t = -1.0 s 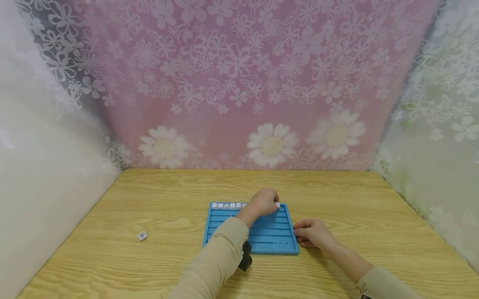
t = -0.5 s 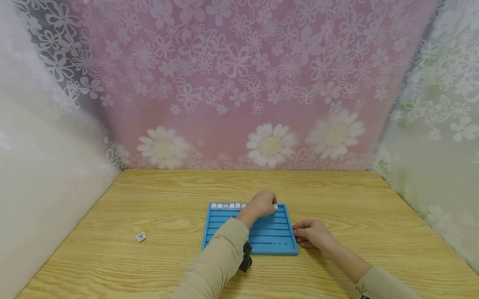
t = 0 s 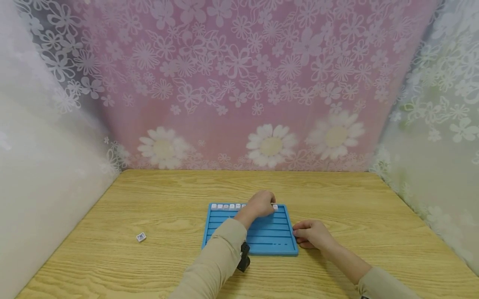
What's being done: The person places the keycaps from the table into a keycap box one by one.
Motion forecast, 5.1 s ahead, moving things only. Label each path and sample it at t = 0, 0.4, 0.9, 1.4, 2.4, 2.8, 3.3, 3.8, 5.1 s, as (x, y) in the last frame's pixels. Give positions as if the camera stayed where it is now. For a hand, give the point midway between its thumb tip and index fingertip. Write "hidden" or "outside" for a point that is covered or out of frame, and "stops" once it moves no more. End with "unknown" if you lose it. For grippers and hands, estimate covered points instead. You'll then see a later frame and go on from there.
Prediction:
small white keycap: (141, 238) (141, 238) (141, 238) (141, 238) (141, 238) (141, 238) (141, 235) (140, 233) (171, 216)
left hand: (280, 204) (274, 196) (253, 186) (219, 181) (167, 202) (151, 216) (152, 230) (151, 235) (181, 216)

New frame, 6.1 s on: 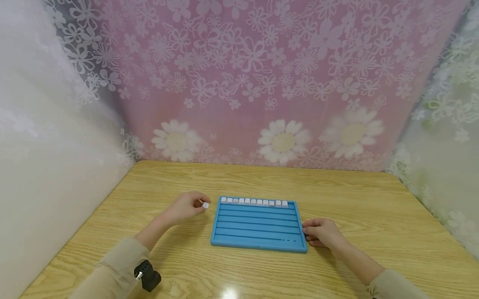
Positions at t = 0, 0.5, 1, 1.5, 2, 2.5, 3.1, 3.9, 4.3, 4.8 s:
small white keycap: (206, 205) (225, 202) (242, 199) (260, 199) (273, 198) (284, 196) (294, 200) (291, 202) stops
left hand: (213, 205) (232, 203) (248, 200) (267, 199) (280, 198) (290, 196) (299, 200) (296, 203) stops

